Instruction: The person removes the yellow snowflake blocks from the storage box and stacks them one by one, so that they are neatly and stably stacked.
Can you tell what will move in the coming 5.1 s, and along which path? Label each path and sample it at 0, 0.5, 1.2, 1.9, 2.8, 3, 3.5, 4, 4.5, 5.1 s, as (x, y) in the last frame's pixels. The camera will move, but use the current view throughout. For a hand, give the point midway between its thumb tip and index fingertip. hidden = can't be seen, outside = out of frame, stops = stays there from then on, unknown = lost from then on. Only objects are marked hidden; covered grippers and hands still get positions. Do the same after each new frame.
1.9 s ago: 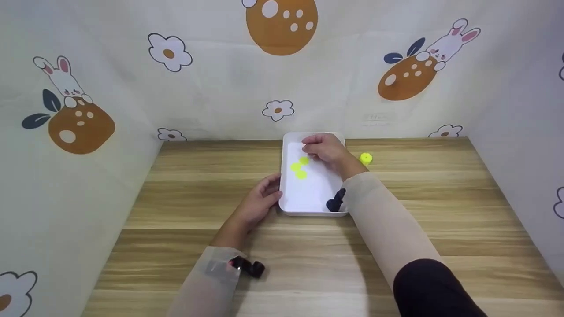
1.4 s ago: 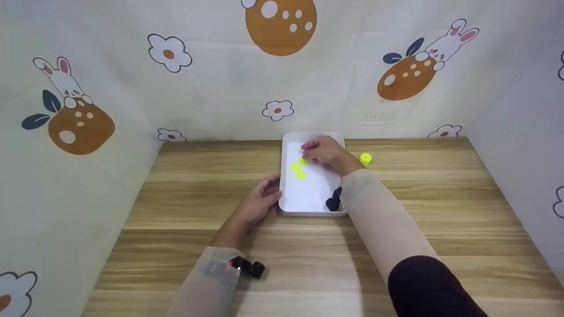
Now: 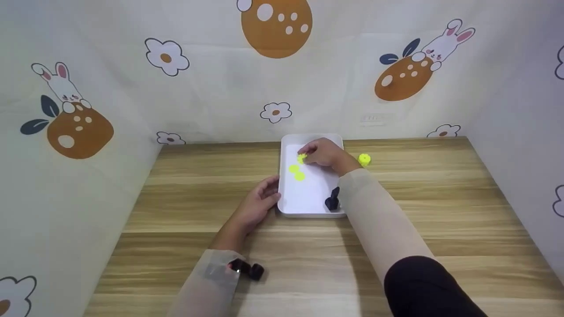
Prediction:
yellow snowflake block: (302, 158) (302, 149) (334, 144) (361, 150) (366, 156) stops
right hand: (299, 160) (299, 149) (331, 143) (359, 148) (368, 152) (367, 153) (368, 154) (363, 145) (324, 144) (291, 146)

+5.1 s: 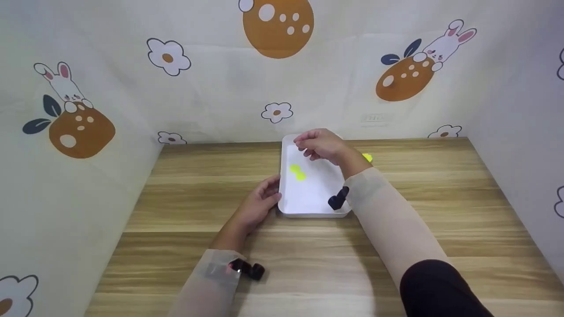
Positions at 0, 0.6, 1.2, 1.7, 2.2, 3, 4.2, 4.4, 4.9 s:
yellow snowflake block: (295, 169) (295, 169) (295, 169) (295, 169) (295, 164) (298, 156) (360, 144) (361, 147) (366, 150)
right hand: (292, 146) (288, 157) (290, 168) (291, 172) (291, 163) (295, 153) (359, 142) (361, 143) (366, 149)

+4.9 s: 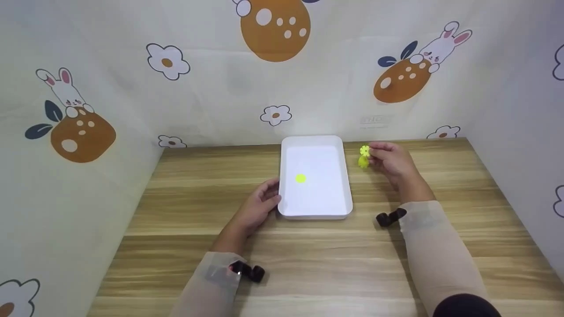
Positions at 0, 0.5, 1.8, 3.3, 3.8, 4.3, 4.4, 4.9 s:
right hand: (365, 150) (369, 155) (368, 158) (368, 158) (367, 155) (336, 146) (329, 145) (301, 148)

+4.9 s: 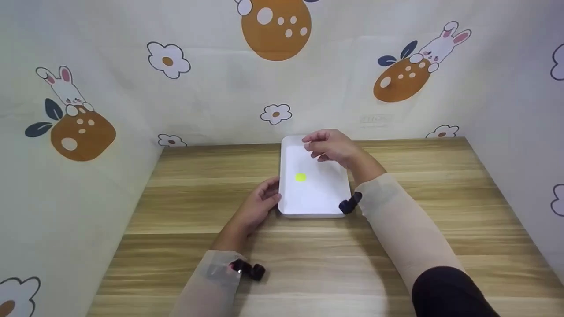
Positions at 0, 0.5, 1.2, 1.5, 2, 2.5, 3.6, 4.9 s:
yellow snowflake block: (300, 178) (300, 178) (300, 178) (300, 177) (301, 171) (301, 168) (350, 146) (366, 156)
right hand: (301, 147) (295, 166) (298, 179) (298, 181) (298, 172) (298, 165) (350, 143) (368, 153)

